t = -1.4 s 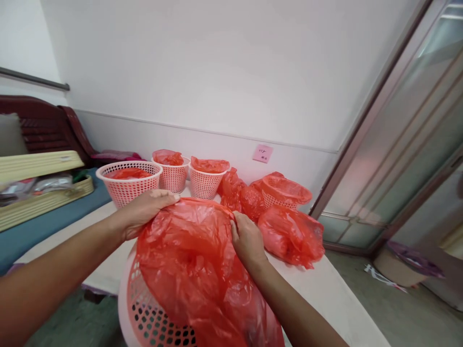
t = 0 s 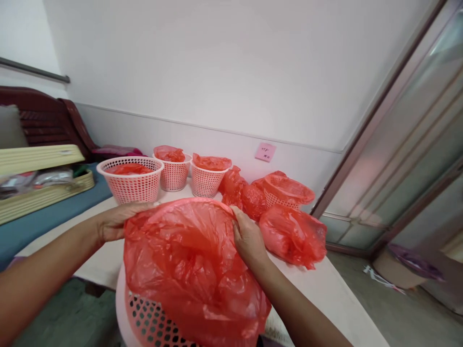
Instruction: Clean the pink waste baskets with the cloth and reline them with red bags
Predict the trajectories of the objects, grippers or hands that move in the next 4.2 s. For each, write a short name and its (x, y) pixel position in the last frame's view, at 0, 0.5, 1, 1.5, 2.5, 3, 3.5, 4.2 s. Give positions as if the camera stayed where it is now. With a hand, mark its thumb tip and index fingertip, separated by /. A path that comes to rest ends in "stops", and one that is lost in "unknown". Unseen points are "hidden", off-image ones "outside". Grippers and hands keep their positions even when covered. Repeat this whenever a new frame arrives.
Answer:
pink waste basket: (188, 287) (201, 266) (207, 246) (211, 245) (208, 236) (207, 233) (203, 247) (200, 247)
red plastic bag: (195, 268) (204, 243) (215, 232) (209, 232) (217, 211) (208, 222) (203, 250) (200, 247)
left hand: (161, 207)/(163, 214) (158, 214)/(158, 215) (167, 204)/(165, 198) (164, 213)/(167, 212) (216, 230)/(213, 235) (186, 261)/(190, 265) (149, 238)/(146, 238) (158, 260)/(163, 252)
right hand: (236, 222)/(229, 207) (240, 212)/(236, 204) (246, 212)/(244, 204) (246, 211)/(242, 207) (245, 216)/(242, 216) (246, 222)/(244, 222) (245, 239)/(244, 233) (246, 243)/(245, 237)

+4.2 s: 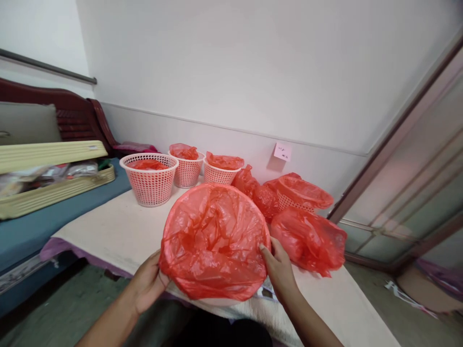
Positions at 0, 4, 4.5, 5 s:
red plastic bag: (215, 243) hidden (235, 294) (225, 277)

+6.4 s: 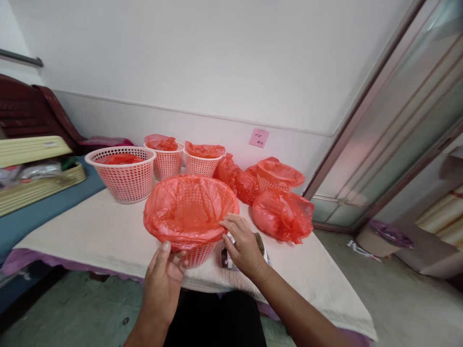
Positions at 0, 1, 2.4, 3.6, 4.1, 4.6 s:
right hand: (226, 234)/(218, 224) (223, 235)/(218, 224) (220, 238)/(223, 240) (218, 245)/(214, 255) (218, 244)/(220, 239) (216, 248)/(214, 242)

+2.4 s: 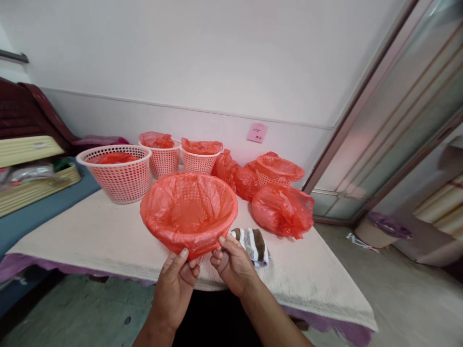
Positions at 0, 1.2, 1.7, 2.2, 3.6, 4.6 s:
pink waste basket: (190, 216) (189, 216) (189, 215) (189, 217) (190, 220) (191, 225)
left hand: (189, 248)/(188, 246) (187, 251)/(188, 254) (187, 254)/(185, 252) (181, 252)/(183, 244) (160, 246)/(156, 236) (161, 254)/(160, 244)
right hand: (218, 237)/(221, 239) (216, 245)/(212, 255) (217, 244)/(218, 238) (214, 248)/(213, 241) (222, 239)/(222, 237) (217, 248)/(211, 250)

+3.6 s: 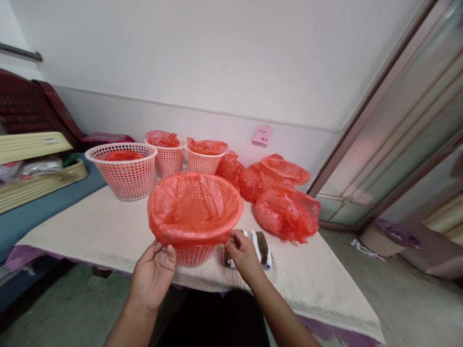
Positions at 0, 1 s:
red plastic bag: (195, 208) (197, 220)
left hand: (166, 245)/(162, 234) (167, 253)/(166, 243)
right hand: (227, 241)/(227, 239) (223, 250)/(218, 251)

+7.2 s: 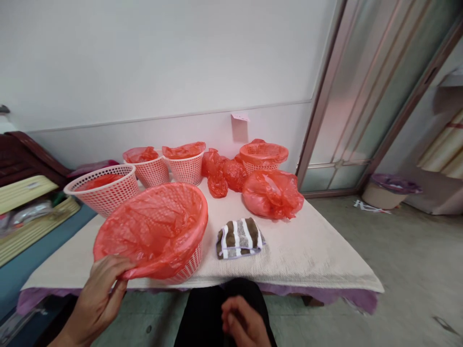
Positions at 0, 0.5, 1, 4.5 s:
pink waste basket: (159, 236) (155, 237) (155, 238) (183, 261)
red plastic bag: (153, 230) (151, 229) (154, 232) (189, 257)
left hand: (124, 278)/(133, 268) (115, 281)/(121, 265) (108, 281)/(116, 273) (170, 319)/(179, 327)
right hand: (227, 313)/(220, 316) (196, 232)/(189, 232) (201, 234)/(189, 229) (181, 254)/(181, 249)

